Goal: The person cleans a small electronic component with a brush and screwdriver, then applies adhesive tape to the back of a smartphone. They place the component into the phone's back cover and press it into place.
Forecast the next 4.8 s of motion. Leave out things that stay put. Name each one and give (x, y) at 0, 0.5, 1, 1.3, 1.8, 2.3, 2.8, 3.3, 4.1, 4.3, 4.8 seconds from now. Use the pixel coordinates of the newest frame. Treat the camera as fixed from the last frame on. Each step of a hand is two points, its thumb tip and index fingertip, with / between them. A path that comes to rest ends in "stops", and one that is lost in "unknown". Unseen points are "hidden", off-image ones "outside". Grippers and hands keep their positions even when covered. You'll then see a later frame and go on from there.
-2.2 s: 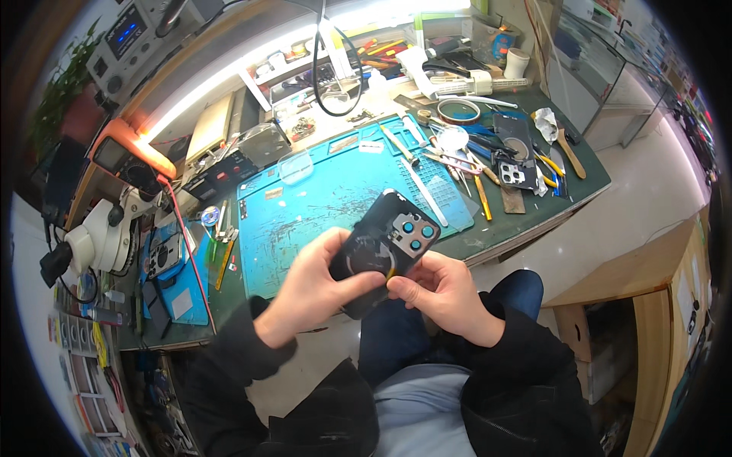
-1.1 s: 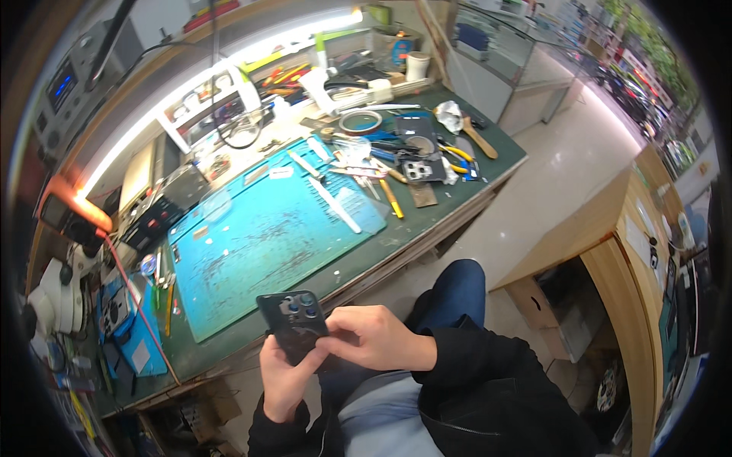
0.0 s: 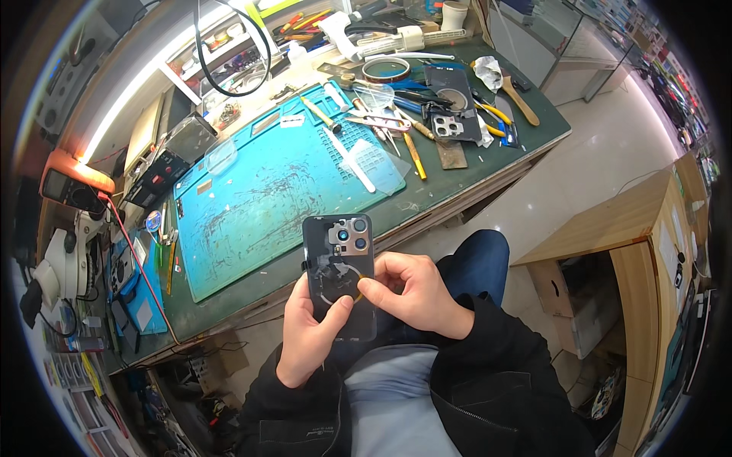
black phone back cover with ring: (340, 276) (345, 282) (336, 273) (296, 258) (275, 217) stops
small metal snips: (379, 121) (379, 121) (379, 121) (379, 121) (379, 121) (379, 121) (367, 117) (548, 109) (374, 290) (371, 288) (390, 302)
left hand: (349, 296)/(339, 269) (352, 300)/(343, 269) (334, 296)/(336, 279) (282, 280)/(285, 255) (260, 211)/(269, 195) (225, 187)/(237, 193) (192, 182)/(219, 195) (207, 182)/(204, 170) (319, 330)/(327, 320) (339, 342)/(345, 329) (340, 342)/(342, 324)
right hand: (362, 280)/(367, 289) (361, 268)/(370, 285) (355, 277)/(360, 285) (340, 276)/(335, 284) (439, 92)/(439, 83) (415, 57)/(403, 48) (387, 128)/(383, 111) (534, 112)/(531, 114) (378, 281)/(373, 272) (377, 280)/(377, 275) (395, 294)/(396, 290)

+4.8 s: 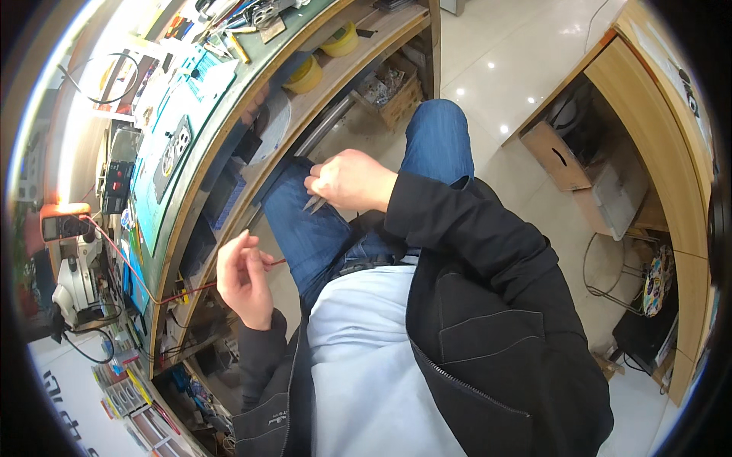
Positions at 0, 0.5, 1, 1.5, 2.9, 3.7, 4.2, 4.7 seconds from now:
roll of amber tape: (225, 13) (225, 13) (228, 13) (201, 11) (230, 166) (226, 177) (169, 137) (174, 91)
small metal snips: (316, 202) (312, 166) (266, 77) (230, 1) (247, 116) (246, 129) (187, 144) (206, 101)
left hand: (251, 250)/(244, 230) (183, 248)/(177, 232) (176, 261)/(168, 251) (203, 231)/(198, 213) (245, 200)/(217, 171) (231, 190)/(198, 183) (191, 151)/(162, 147) (185, 102)/(167, 77)
right hand: (321, 192)/(321, 188) (314, 156)/(318, 151) (252, 7)/(252, 8) (252, 2)/(231, 6) (254, 138)/(251, 134) (251, 153)/(249, 148) (213, 172)/(191, 139) (223, 112)/(213, 99)

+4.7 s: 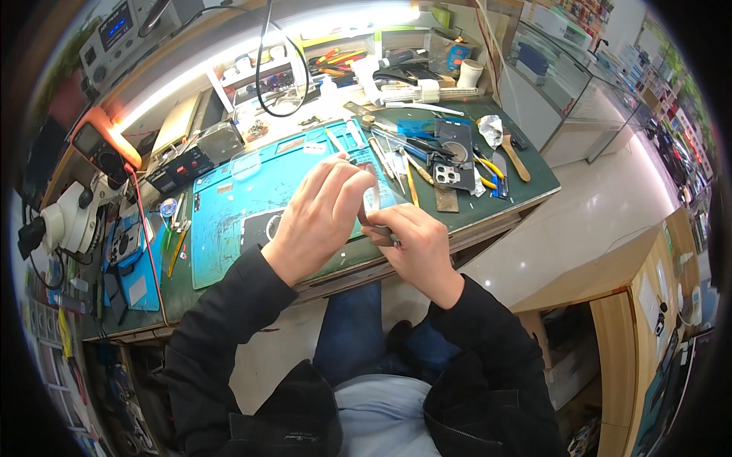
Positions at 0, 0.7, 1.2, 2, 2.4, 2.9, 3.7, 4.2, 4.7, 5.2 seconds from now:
roll of amber tape: (364, 197) (379, 193) (385, 191) (387, 199) (383, 198) (362, 187) (351, 180) stops
small metal snips: (384, 233) (394, 229) (397, 222) (408, 187) (401, 184) (368, 168) (379, 161) stops
small piece of amber tape: hidden hidden hidden hidden hidden (271, 193) (258, 217) (268, 208) (268, 206) (277, 219)
left hand: (354, 205)/(369, 178) (361, 178)/(385, 145) (387, 170)/(400, 144) (384, 178)/(403, 147) (375, 168)/(396, 136) (264, 186)/(273, 162) (250, 211)/(254, 189) (261, 203)/(250, 173) (261, 208)/(250, 168) (269, 226)/(274, 193)
right hand: (370, 233)/(374, 220) (372, 237)/(385, 220) (377, 229)/(385, 205) (400, 200)/(402, 182) (392, 193)/(397, 180) (368, 174)/(371, 163) (267, 218)/(260, 200) (267, 209)/(266, 198) (279, 211)/(274, 204) (292, 213)/(282, 211)

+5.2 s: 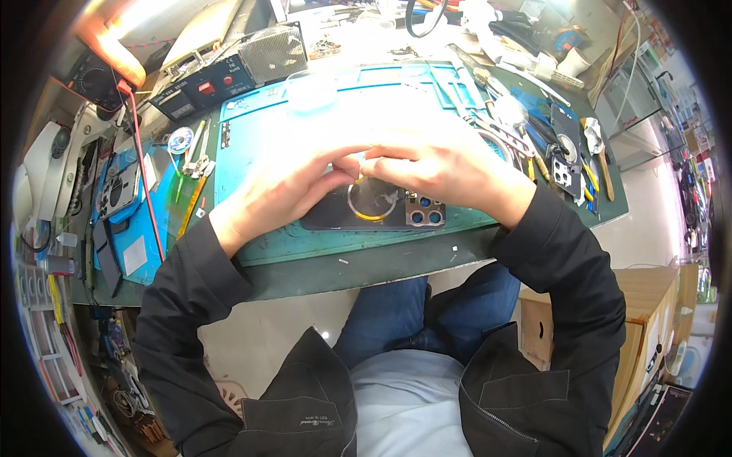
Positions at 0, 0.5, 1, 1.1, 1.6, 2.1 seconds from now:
left hand: (341, 182)/(363, 139) (337, 177)/(355, 129) (324, 235)/(336, 183) (329, 235)/(341, 184) stops
right hand: (384, 172)/(370, 166) (385, 174)/(363, 163) (393, 178)/(361, 171) stops

